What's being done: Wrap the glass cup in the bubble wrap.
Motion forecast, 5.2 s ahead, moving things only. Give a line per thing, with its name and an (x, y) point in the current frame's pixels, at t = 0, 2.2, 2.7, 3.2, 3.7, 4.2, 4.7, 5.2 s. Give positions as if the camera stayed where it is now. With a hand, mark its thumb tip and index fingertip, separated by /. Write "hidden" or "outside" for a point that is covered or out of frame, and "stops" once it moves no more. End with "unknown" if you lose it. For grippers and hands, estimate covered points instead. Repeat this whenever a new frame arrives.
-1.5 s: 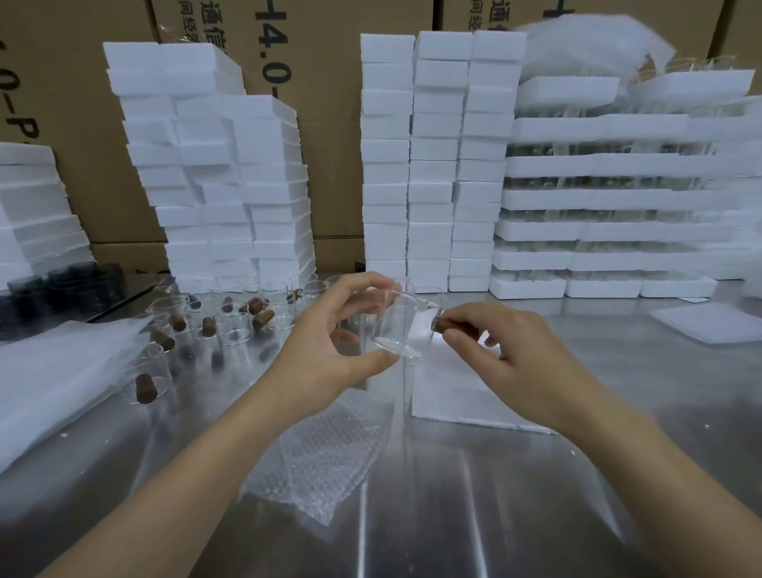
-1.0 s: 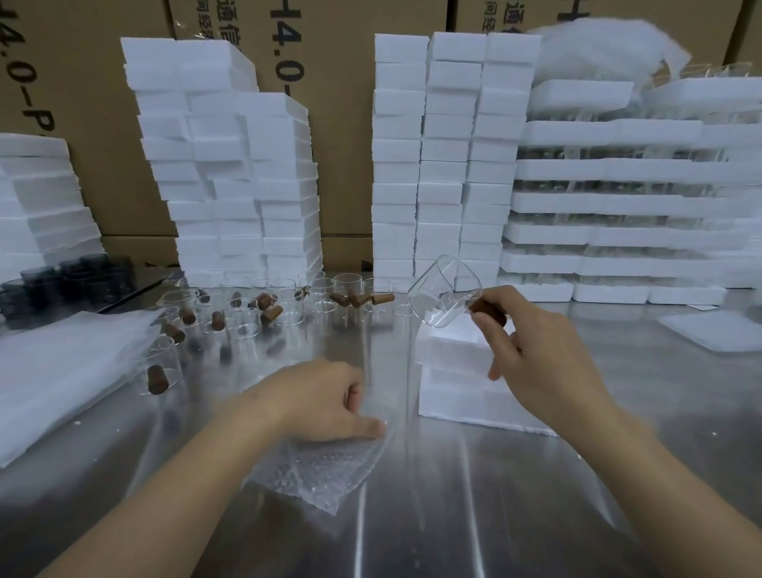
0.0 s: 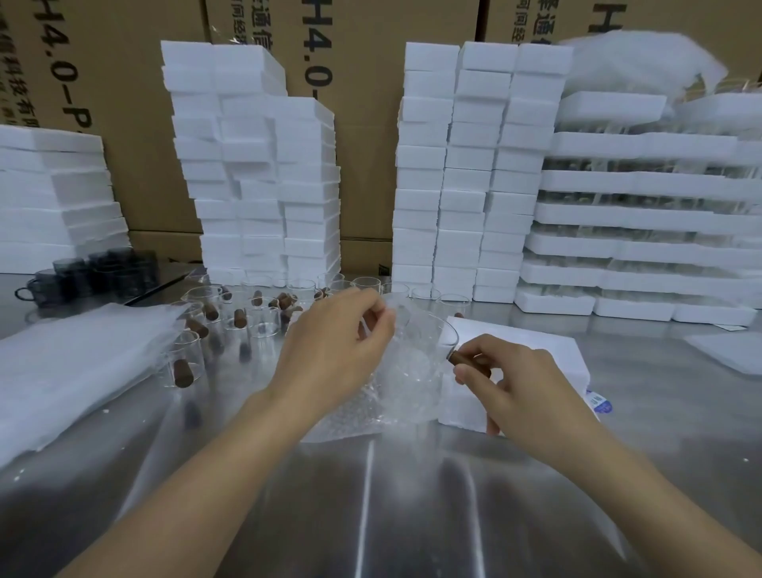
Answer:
clear glass cup with brown wooden handle: (423, 342) (432, 332) (415, 315) (396, 305) (423, 332) (421, 342) (418, 337) (422, 349)
clear bubble wrap pouch: (387, 381) (467, 361) (453, 341) (433, 321) (446, 333) (422, 340) (426, 335) (426, 348)
left hand: (391, 309)/(385, 334) (445, 324)/(424, 297) (412, 291)/(418, 291) (384, 266)/(405, 276) (424, 303)/(426, 309) (422, 293)/(445, 311) (422, 287)/(448, 308) (417, 293)/(447, 326)
right hand: (461, 365)/(458, 369) (446, 373)/(432, 363) (447, 349)/(434, 346) (449, 351)/(525, 240) (493, 327)/(492, 307) (457, 341)/(435, 335) (449, 343)/(457, 339) (449, 368)/(421, 347)

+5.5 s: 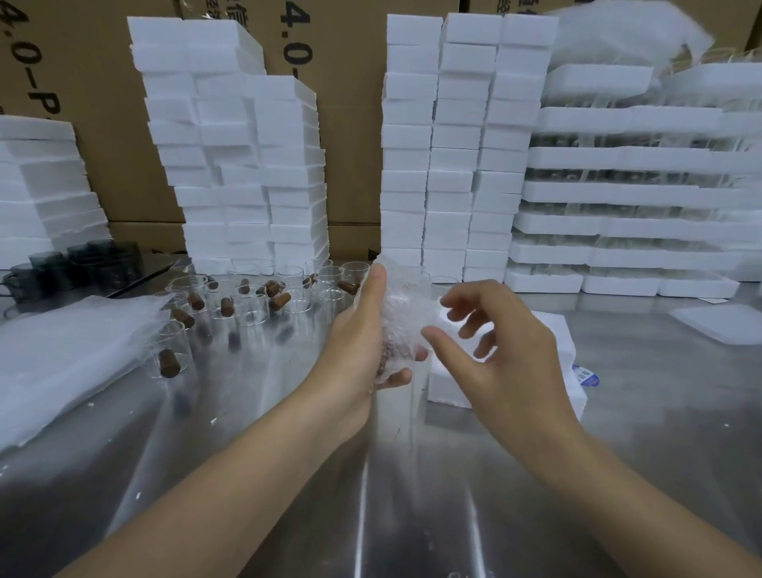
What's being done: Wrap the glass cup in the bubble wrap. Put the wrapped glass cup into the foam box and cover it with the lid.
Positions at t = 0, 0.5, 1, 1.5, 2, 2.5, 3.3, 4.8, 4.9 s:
clear glass cup with brown wooden handle: (401, 316) (383, 309) (345, 262) (292, 231) (342, 261) (398, 346) (398, 354) (409, 353) (411, 351)
clear bubble wrap pouch: (402, 313) (383, 304) (347, 257) (291, 222) (346, 256) (401, 346) (401, 354) (409, 352) (411, 351)
white foam box base: (494, 337) (494, 337) (492, 332) (360, 366) (401, 371) (411, 385) (411, 389) (424, 386) (424, 386)
white foam box lid: (476, 390) (476, 390) (476, 390) (476, 390) (476, 390) (476, 390) (476, 390) (476, 390) (541, 383)
left hand: (382, 264)/(417, 295) (384, 267)/(389, 279) (344, 252)/(348, 263) (298, 226)/(310, 234) (366, 270)/(330, 242) (419, 375)/(400, 322) (366, 369)/(379, 335) (438, 349)/(412, 331) (426, 352)/(415, 328)
right hand: (431, 331)/(440, 306) (451, 333)/(443, 296) (487, 341)/(477, 321) (393, 403)/(377, 386) (407, 387)/(404, 362) (428, 389)/(444, 379) (433, 364)/(431, 341) (498, 342)/(509, 331) (503, 365)/(520, 356)

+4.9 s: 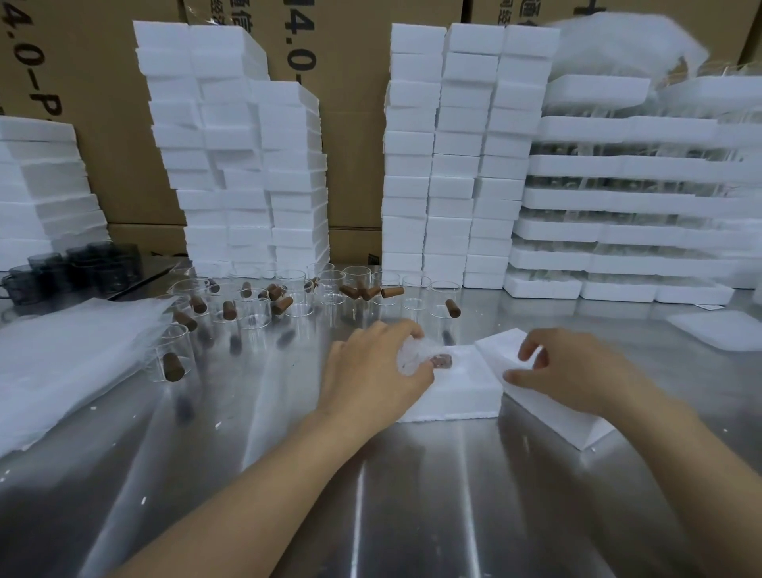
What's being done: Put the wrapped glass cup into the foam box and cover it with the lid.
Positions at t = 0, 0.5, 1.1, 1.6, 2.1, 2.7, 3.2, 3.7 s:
white foam box base: (441, 387) (441, 387) (441, 387) (441, 387) (441, 387) (428, 403) (427, 386) (442, 307)
white foam box lid: (548, 389) (504, 259) (465, 290) (456, 307) (444, 346) (434, 352) (431, 333) (443, 236)
left hand: (431, 357)/(419, 333) (429, 342)/(404, 286) (413, 322)/(391, 269) (402, 331)/(389, 286) (401, 387)/(405, 316) (395, 350)/(401, 313) (376, 332)/(389, 333) (392, 327)/(399, 325)
right hand: (506, 371)/(523, 361) (513, 301)/(510, 288) (482, 308)/(467, 303) (503, 282)/(485, 304) (483, 328)/(482, 338) (479, 336)/(471, 312) (458, 414)/(462, 323) (472, 364)/(486, 277)

